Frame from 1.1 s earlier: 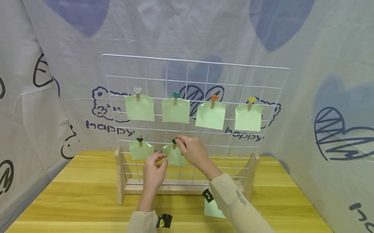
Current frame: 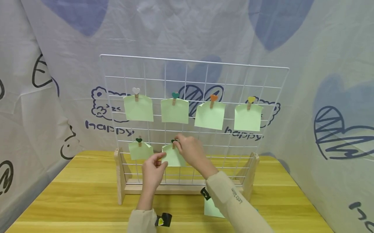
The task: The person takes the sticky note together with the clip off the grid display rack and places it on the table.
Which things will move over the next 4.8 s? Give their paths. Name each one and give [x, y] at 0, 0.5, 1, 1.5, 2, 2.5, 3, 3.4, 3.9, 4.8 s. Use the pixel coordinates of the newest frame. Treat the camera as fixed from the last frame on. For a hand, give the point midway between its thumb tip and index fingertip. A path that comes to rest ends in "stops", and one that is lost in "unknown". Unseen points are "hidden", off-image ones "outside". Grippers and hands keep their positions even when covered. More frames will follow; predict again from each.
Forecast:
light green sticky note: [174, 156] [174, 156] [174, 157] [174, 159] [174, 162] [177, 165] [179, 173] [179, 179] [181, 187] [184, 197]
dark green heart clip: [174, 143] [174, 143] [174, 143] [177, 142] [183, 146] [187, 152] [192, 158] [194, 164] [197, 171] [200, 187]
left hand: [166, 155] [167, 156] [166, 157] [166, 160] [167, 163] [170, 167] [171, 174] [172, 180] [174, 187] [176, 196]
right hand: [173, 140] [173, 141] [174, 139] [178, 138] [183, 143] [188, 149] [191, 155] [194, 160] [197, 167] [199, 181]

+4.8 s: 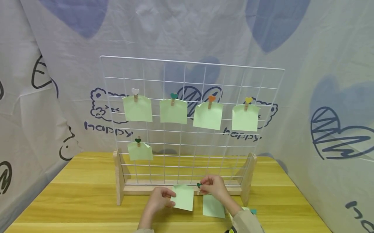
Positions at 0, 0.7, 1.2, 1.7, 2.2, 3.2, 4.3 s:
light green sticky note: [182, 197] [183, 203] [184, 205] [184, 205] [181, 209] stops
dark green heart clip: [199, 187] [199, 201] [199, 204] stops
left hand: [175, 197] [175, 201] [176, 204] [176, 203] [176, 201] [167, 182] [153, 168]
right hand: [198, 182] [198, 195] [198, 197] [198, 198] [198, 197] [187, 179] [168, 162]

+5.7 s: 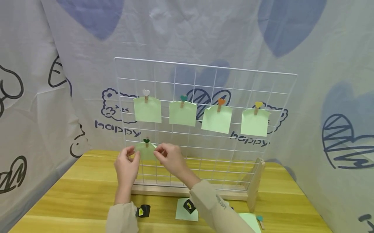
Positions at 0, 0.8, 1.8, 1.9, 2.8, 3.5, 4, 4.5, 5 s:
right hand: [155, 151] [150, 149] [146, 140] [147, 140] [147, 138] [148, 138] [148, 137] [150, 138] [151, 142]

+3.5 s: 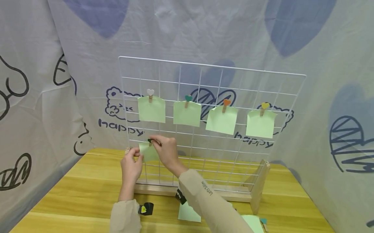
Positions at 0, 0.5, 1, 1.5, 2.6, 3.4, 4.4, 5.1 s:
light green sticky note: [149, 152] [149, 153] [149, 153] [149, 154] [151, 154] [151, 159] [151, 173] [155, 180]
dark green heart clip: [150, 142] [150, 141] [150, 141] [152, 145] [161, 150] [163, 155] [170, 165] [172, 172]
left hand: [143, 151] [143, 151] [143, 150] [142, 150] [142, 152] [142, 156] [143, 168] [146, 173]
right hand: [151, 137] [152, 136] [153, 137] [155, 142] [163, 148] [166, 152] [171, 160] [173, 167]

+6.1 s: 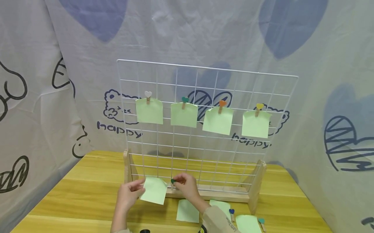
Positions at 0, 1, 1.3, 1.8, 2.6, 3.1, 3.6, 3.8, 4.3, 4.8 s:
light green sticky note: [154, 190] [153, 204] [153, 206] [153, 209] stops
dark green heart clip: [173, 183] [170, 202] [170, 205] [169, 207] stops
left hand: [146, 181] [146, 193] [146, 196] [145, 199] [145, 200] [144, 198] [146, 192] [146, 190] [146, 184] [147, 180]
right hand: [174, 178] [171, 196] [171, 199] [170, 202] [170, 203] [171, 200] [172, 196] [171, 196] [167, 192] [166, 183]

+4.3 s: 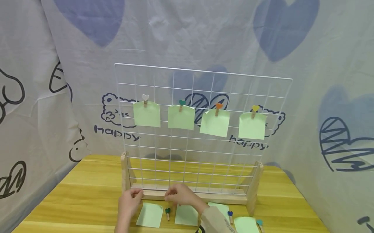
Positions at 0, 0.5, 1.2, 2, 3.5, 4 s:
left hand: [144, 187] [145, 183] [147, 173] [150, 158] [143, 131] [137, 118]
right hand: [165, 194] [164, 186] [163, 178] [163, 167] [155, 142] [152, 129]

